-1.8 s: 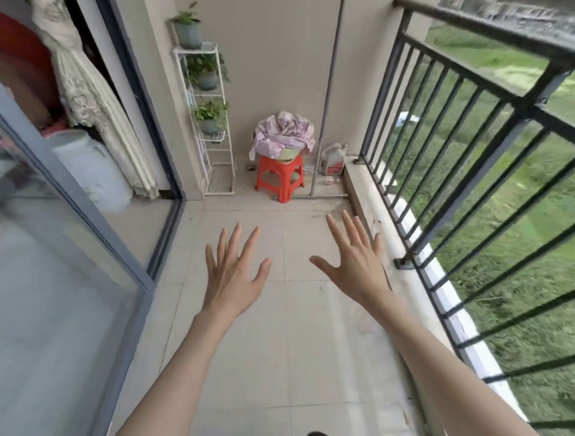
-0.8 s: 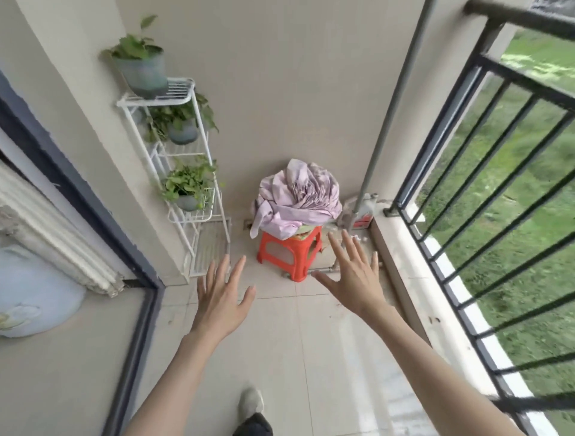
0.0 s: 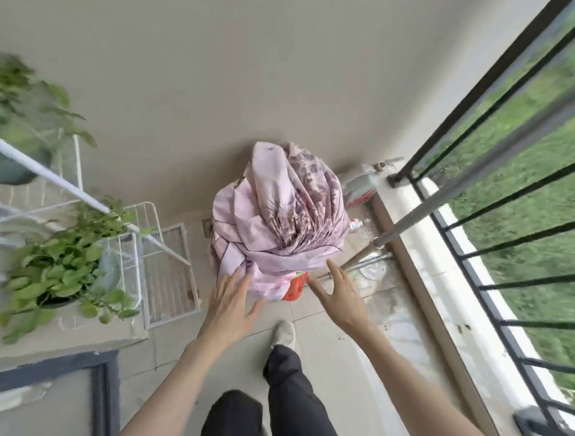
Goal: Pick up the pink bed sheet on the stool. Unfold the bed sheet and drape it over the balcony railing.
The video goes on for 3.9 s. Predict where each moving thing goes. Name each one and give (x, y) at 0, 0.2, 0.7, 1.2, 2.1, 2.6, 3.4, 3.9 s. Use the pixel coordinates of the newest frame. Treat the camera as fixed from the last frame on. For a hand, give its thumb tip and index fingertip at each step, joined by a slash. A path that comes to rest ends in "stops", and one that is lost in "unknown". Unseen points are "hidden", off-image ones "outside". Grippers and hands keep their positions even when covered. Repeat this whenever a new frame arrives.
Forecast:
pink patterned bed sheet: (279, 214) (279, 214) (282, 201) (283, 206) (277, 174) (303, 7) hidden hidden
left hand: (264, 295)/(250, 261) (267, 256)/(251, 233) (310, 226)/(302, 208) (287, 215)/(269, 212) (297, 106)/(288, 99) outside unknown
right hand: (307, 278)/(326, 260) (318, 245)/(311, 252) (331, 232)/(303, 245) (328, 231)/(303, 236) (315, 81)/(299, 112) outside unknown

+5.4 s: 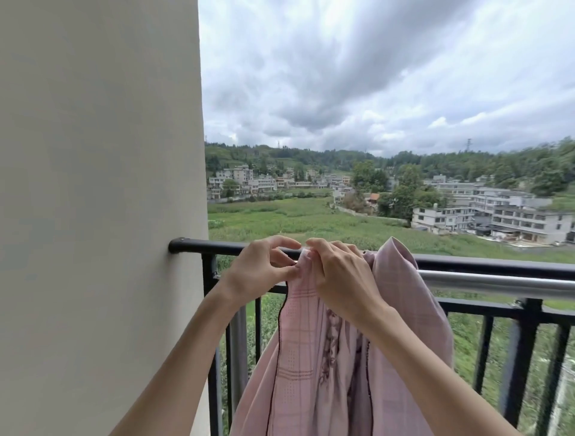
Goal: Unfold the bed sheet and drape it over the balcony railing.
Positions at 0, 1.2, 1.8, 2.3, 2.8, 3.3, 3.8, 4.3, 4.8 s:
pink patterned bed sheet: (337, 351) (324, 383) (333, 426) outside (356, 434) (340, 394) (345, 402) (391, 407) (387, 401)
left hand: (306, 270)/(305, 245) (239, 274)/(221, 260) outside/(314, 425) (261, 406)/(255, 427) (312, 291)/(304, 258) (320, 270)/(320, 247) (327, 274)/(324, 251) stops
right hand: (308, 249)/(305, 244) (324, 319)/(327, 283) (357, 414)/(397, 385) (436, 408)/outside (414, 301)/(428, 295) (347, 291)/(356, 292) (391, 287)/(391, 293) (489, 279)/(496, 287) (377, 279)/(380, 264)

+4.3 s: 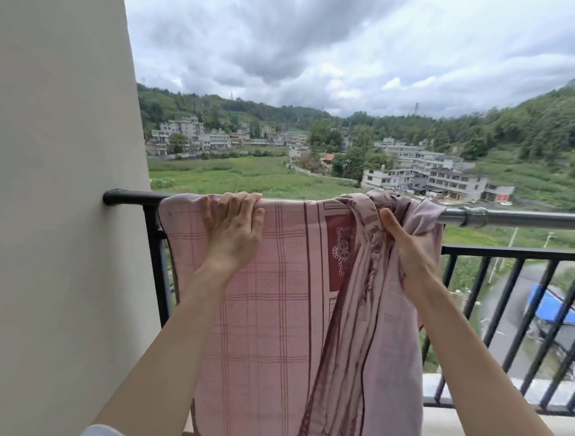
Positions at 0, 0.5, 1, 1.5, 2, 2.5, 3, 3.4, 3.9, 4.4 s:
pink patterned bed sheet: (305, 310) (304, 307) (324, 299) (341, 289) (344, 298) (346, 296) (388, 296) (428, 303) (454, 299) (501, 309)
left hand: (259, 208)/(258, 192) (259, 208)/(258, 193) (256, 204)/(256, 198) (365, 207)/(348, 208) (364, 208)/(344, 213) (359, 209)/(343, 214) (360, 207)/(343, 211) (439, 201)/(418, 199) (453, 210)/(422, 220) (548, 209)/(542, 197)
right hand: (382, 206)/(391, 216) (300, 213)/(306, 201) (364, 229)/(384, 211) (385, 228)/(394, 206) (432, 236)/(499, 206) (432, 232)/(429, 231) (521, 203)/(535, 197) (522, 217)/(497, 226) outside outside

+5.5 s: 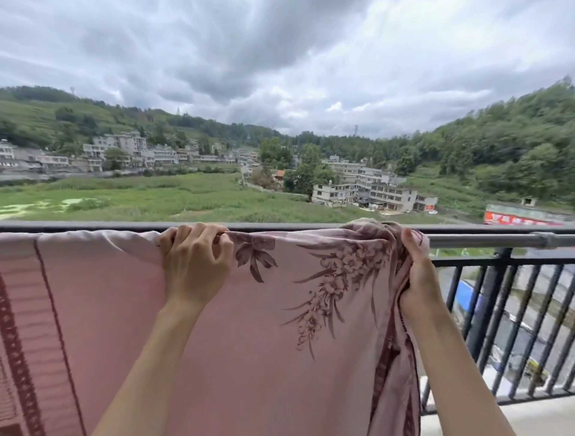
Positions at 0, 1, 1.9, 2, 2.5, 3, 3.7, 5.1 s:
pink patterned bed sheet: (238, 333) (368, 343) (446, 333) (455, 332) (462, 325) (478, 311) (543, 313) outside
left hand: (221, 236)/(223, 240) (355, 236)/(336, 237) (449, 236)/(423, 235) (439, 234)/(419, 239) (509, 230)/(475, 223) (520, 236)/(488, 243) outside/(556, 217) outside
right hand: (399, 226)/(390, 228) (468, 247)/(458, 247) (524, 234)/(518, 246) (546, 222)/(538, 232) (551, 234)/(517, 248) outside outside outside

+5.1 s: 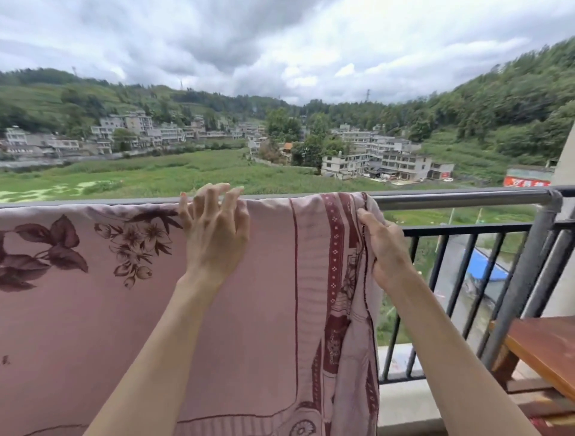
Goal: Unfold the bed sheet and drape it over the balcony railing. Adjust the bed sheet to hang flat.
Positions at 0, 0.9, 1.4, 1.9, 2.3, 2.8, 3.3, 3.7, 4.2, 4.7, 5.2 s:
pink patterned bed sheet: (117, 315) (269, 305) (291, 305) (414, 306) (419, 297) (482, 259) (573, 246) outside (561, 278) (512, 283) (464, 275)
left hand: (239, 202)/(237, 189) (334, 194)/(321, 200) (339, 196)/(330, 189) (457, 208)/(446, 210) (461, 198)/(449, 206) (494, 164)/(496, 166) (566, 161)/(569, 163) outside (555, 233)/(548, 229) (526, 261)/(518, 259) (517, 283)/(512, 279)
right hand: (353, 209)/(344, 216) (435, 198)/(433, 208) (458, 208)/(453, 216) (474, 180)/(454, 172) (443, 197)/(433, 199) (469, 164)/(487, 159) (528, 159)/(526, 153) (519, 199)/(509, 201) (529, 233)/(531, 235) (523, 308)/(517, 293) (494, 320)/(488, 322)

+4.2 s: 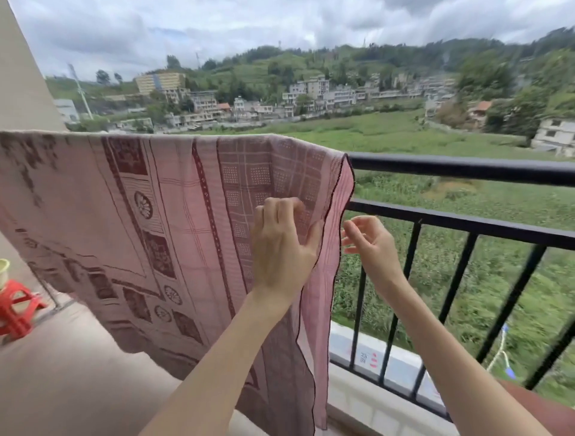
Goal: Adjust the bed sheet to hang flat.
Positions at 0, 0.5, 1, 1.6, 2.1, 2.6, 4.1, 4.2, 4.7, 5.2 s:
pink patterned bed sheet: (153, 243) (170, 244) (198, 235) (206, 247) (167, 243) (245, 215) (245, 215) (245, 215) (245, 215) outside
left hand: (318, 220)/(300, 209) (301, 252)/(295, 247) (303, 282)/(298, 273) (295, 328)/(294, 330) (203, 372)/(200, 347) outside outside outside outside outside
right hand: (344, 221)/(344, 224) (310, 317)/(322, 300) (323, 329)/(321, 329) (336, 342)/(335, 353) (247, 378)/(265, 378) (34, 355)/(59, 337) outside outside outside outside

